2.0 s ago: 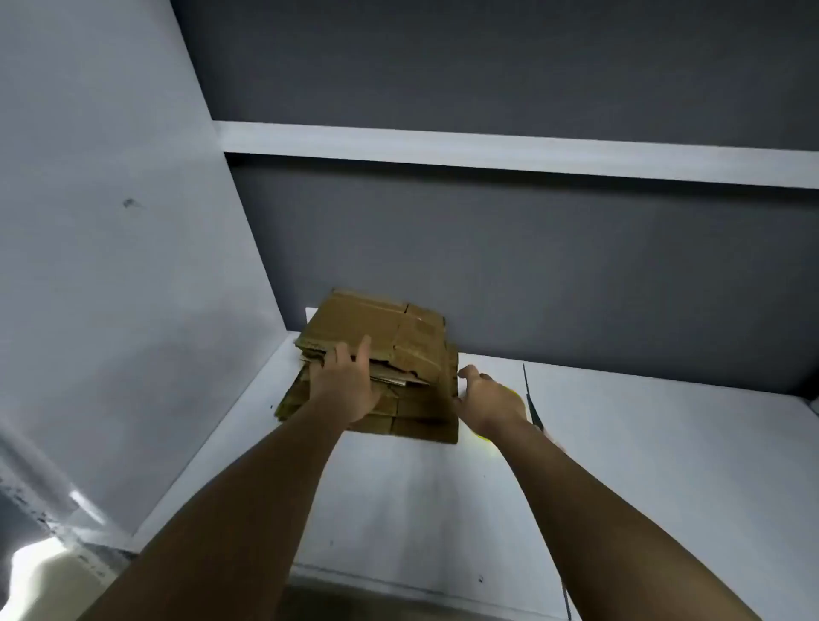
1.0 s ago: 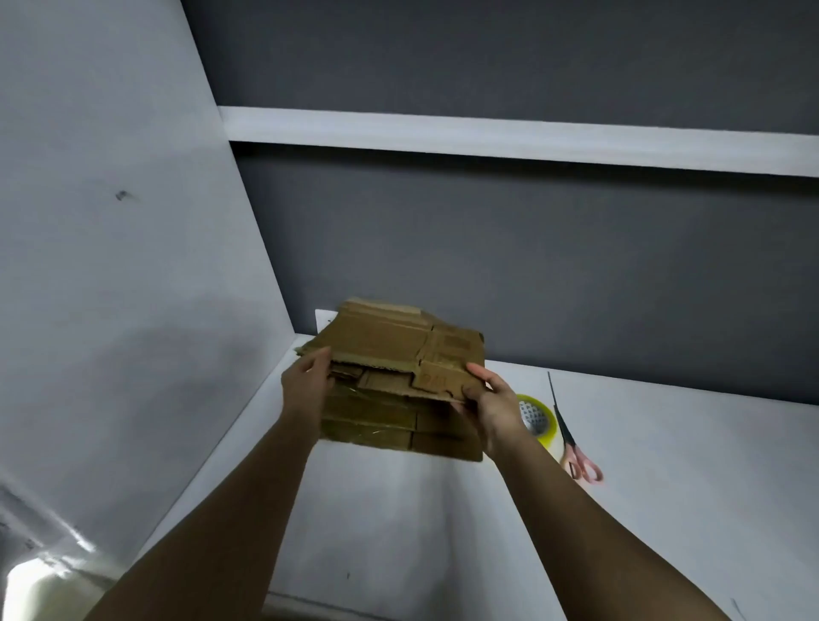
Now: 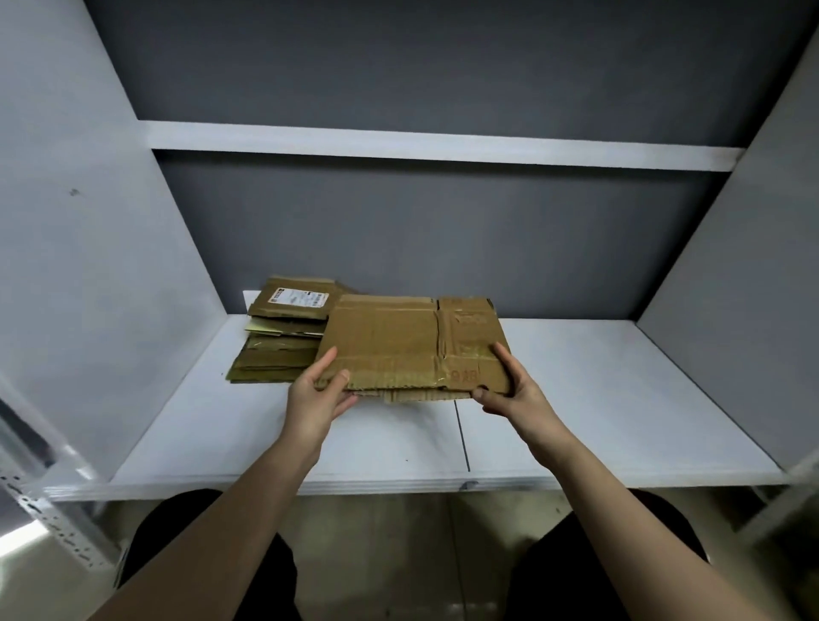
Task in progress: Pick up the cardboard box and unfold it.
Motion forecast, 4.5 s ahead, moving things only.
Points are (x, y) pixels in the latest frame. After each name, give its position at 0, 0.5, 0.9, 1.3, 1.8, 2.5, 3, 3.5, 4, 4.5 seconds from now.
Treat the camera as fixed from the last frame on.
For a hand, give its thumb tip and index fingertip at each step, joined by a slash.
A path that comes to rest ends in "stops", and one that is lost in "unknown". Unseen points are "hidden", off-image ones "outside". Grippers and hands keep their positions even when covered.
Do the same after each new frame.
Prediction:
brown cardboard box: (412, 346) (413, 344) (430, 364) (427, 370) (410, 387) (407, 391) (412, 392) (416, 397) stops
left hand: (348, 370)/(335, 346) (370, 364)/(350, 328) (370, 361)/(351, 335) (382, 356)/(370, 331) (344, 354)/(359, 347) (368, 370)/(375, 354) (367, 363)/(360, 332) (377, 365)/(375, 358) (370, 364)/(376, 358) (371, 368)/(374, 362)
right hand: (472, 391)/(490, 343) (477, 370)/(489, 343) (494, 351)/(494, 335) (485, 358)/(482, 346) (468, 348)/(459, 345) (444, 370)/(446, 352) (453, 367)/(456, 336) (457, 366)/(451, 365) (452, 363)/(444, 363) (448, 363)/(442, 363)

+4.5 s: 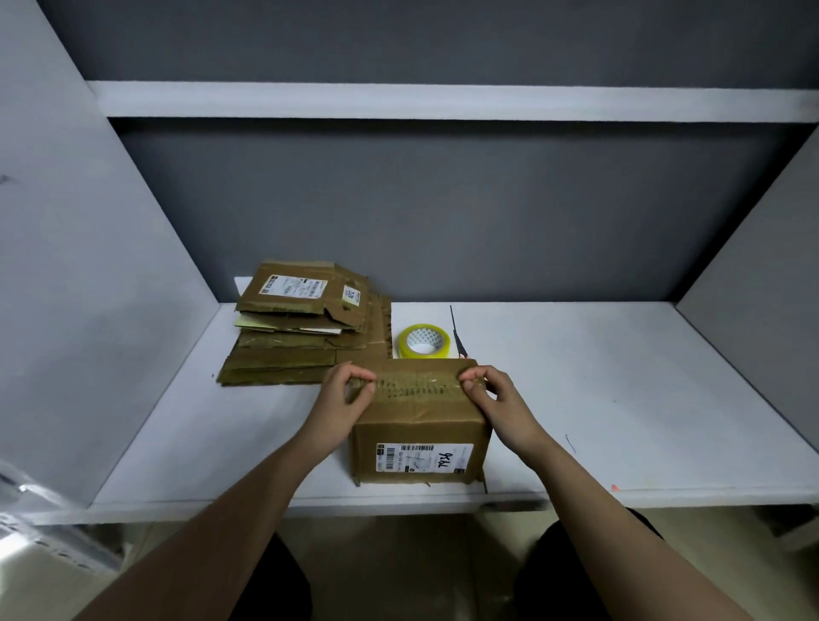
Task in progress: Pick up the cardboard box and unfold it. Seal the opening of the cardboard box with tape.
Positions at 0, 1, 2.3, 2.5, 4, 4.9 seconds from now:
yellow tape roll: (424, 343) (425, 340) (403, 290) (398, 291) (393, 321) (376, 335)
left hand: (372, 387)/(375, 379) (409, 344)/(428, 328) (374, 329)/(393, 296) (368, 338)/(381, 299) (406, 346)/(394, 270) (398, 332)/(376, 277)
right hand: (464, 381)/(457, 381) (456, 336)/(446, 329) (433, 302)/(433, 249) (432, 302)/(433, 256) (449, 284)/(445, 289) (461, 276)/(463, 283)

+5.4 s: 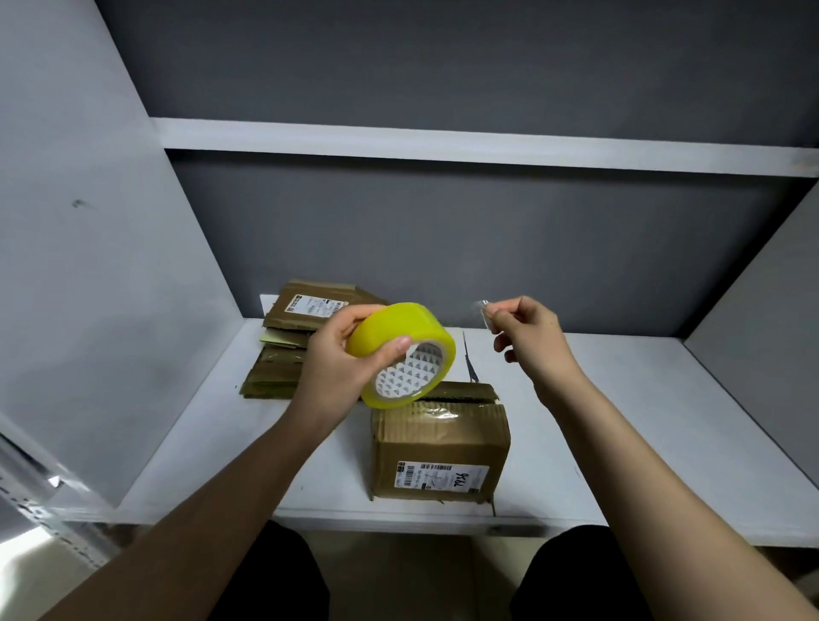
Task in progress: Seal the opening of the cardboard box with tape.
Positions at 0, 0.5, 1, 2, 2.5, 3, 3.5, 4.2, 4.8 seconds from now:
yellow tape roll: (402, 355) (366, 349) (373, 366) (383, 368) (390, 375) (389, 372) (392, 373) (406, 375) (406, 376)
left hand: (406, 335)/(391, 308) (398, 360)/(386, 309) (404, 371)/(391, 320) (412, 370)/(396, 324) (416, 371)/(403, 335) (414, 362)/(403, 336) (421, 365)/(410, 341) (436, 375)/(428, 347) (434, 374)/(425, 344)
right hand: (489, 309)/(488, 318) (513, 296)/(510, 304) (513, 339)/(518, 351) (508, 345)/(503, 360) (489, 371)/(484, 378) (492, 369)/(488, 375) (500, 373)/(496, 382) (499, 398)/(496, 410) (501, 420)/(505, 410)

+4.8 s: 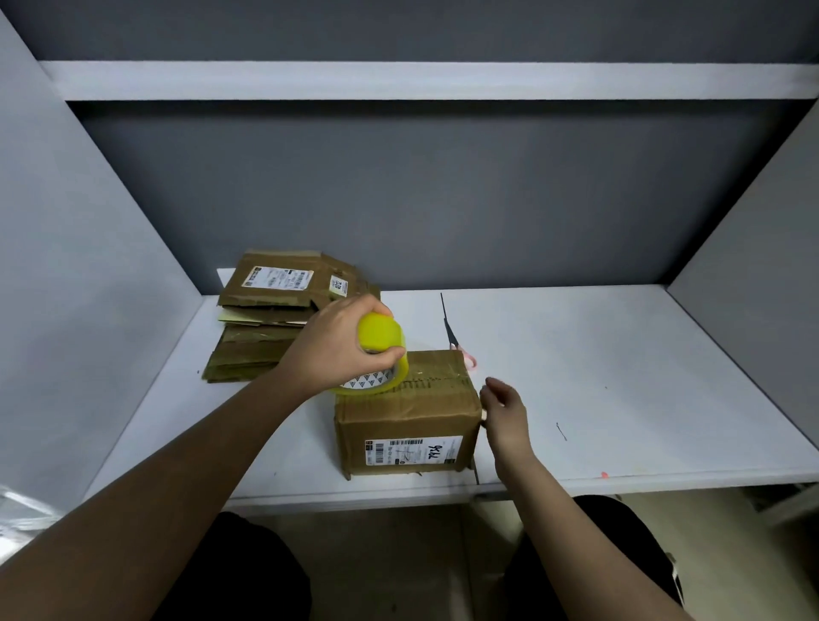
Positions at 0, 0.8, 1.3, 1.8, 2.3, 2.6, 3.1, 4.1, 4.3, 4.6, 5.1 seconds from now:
brown cardboard box: (408, 414) (402, 415) (396, 414) (392, 415) (391, 414) (391, 411) (393, 409) (393, 409) (393, 408) (407, 406) (419, 405)
yellow tape roll: (370, 355) (369, 354) (373, 353) (362, 358) (351, 362) (322, 359) (325, 361) (282, 382) (282, 393) (292, 398) (309, 408)
left hand: (401, 350)/(389, 317) (402, 349)/(390, 318) (412, 352)/(401, 315) (391, 357)/(386, 321) (394, 370)/(399, 333) (363, 372)/(376, 336) (368, 369)/(377, 334) (316, 391)/(331, 358) (315, 396)/(325, 364) (325, 399)/(331, 366) (327, 408)/(327, 357)
right hand: (481, 389)/(484, 378) (417, 428)/(447, 342) (407, 411)/(438, 344) (397, 414)/(418, 346) (402, 449)/(428, 395) (397, 432)/(424, 384) (376, 427)/(395, 381) (380, 427)/(392, 380) (366, 423)/(373, 360) (336, 424)/(371, 383) (354, 419)/(381, 382)

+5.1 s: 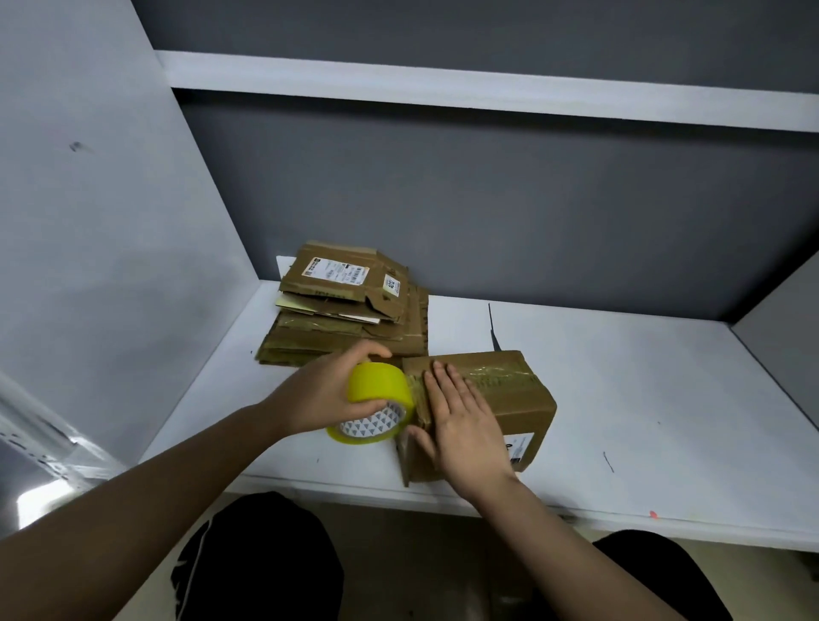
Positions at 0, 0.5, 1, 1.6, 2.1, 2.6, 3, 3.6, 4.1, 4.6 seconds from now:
brown cardboard box: (473, 414) (470, 414) (475, 414) (475, 411) (478, 412) (491, 403) (522, 407) (460, 389) (457, 376) (445, 362)
yellow tape roll: (370, 402) (361, 405) (368, 400) (358, 417) (386, 427) (403, 426) (433, 447) (381, 469) (415, 455) (424, 440)
left hand: (386, 404)/(391, 354) (388, 401)/(394, 364) (394, 401)/(402, 366) (383, 430)/(389, 395) (403, 434)/(403, 403) (427, 437)/(422, 395) (443, 430)/(443, 407) (394, 443)/(390, 421) (427, 431)/(413, 402) (430, 415)/(426, 391)
right hand: (410, 418)/(436, 386) (402, 422)/(423, 386) (411, 418)/(429, 385) (417, 415)/(432, 381) (413, 423)/(426, 380) (433, 383)/(447, 348) (469, 396)/(481, 360) (415, 409)/(412, 384) (439, 389)/(441, 352) (443, 371)/(438, 339)

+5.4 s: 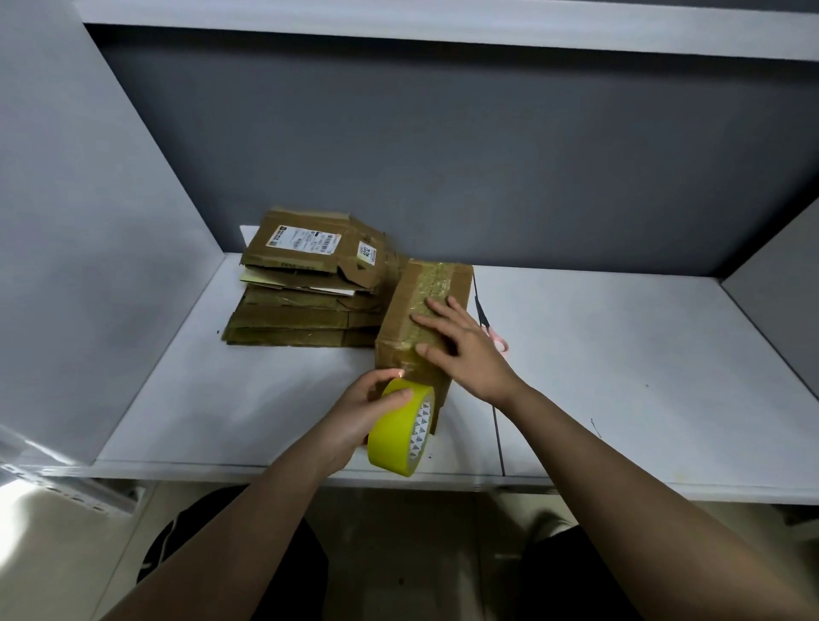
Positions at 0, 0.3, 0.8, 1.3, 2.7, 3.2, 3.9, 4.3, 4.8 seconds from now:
yellow tape roll: (402, 428) (400, 427) (405, 420) (395, 432) (383, 436) (297, 442) (232, 429) (242, 438) (241, 422)
pink-handled scissors: (489, 329) (488, 329) (493, 342) (535, 422) (455, 387) (428, 409) (303, 421) (293, 434) (293, 434)
left hand: (411, 386)/(405, 366) (411, 389)/(405, 370) (411, 386)/(406, 363) (404, 384)/(403, 373) (389, 382)/(393, 374) (303, 383)/(312, 379) (246, 405)/(240, 380) (259, 415)/(255, 384) (249, 407)/(220, 361)
right hand: (417, 343)/(412, 314) (508, 339)/(498, 343) (499, 359)/(511, 363) (570, 450)/(559, 458) (458, 402)/(480, 416) (438, 438)/(438, 445) (297, 414)/(326, 405) (257, 391)/(265, 369) (259, 384)/(244, 373)

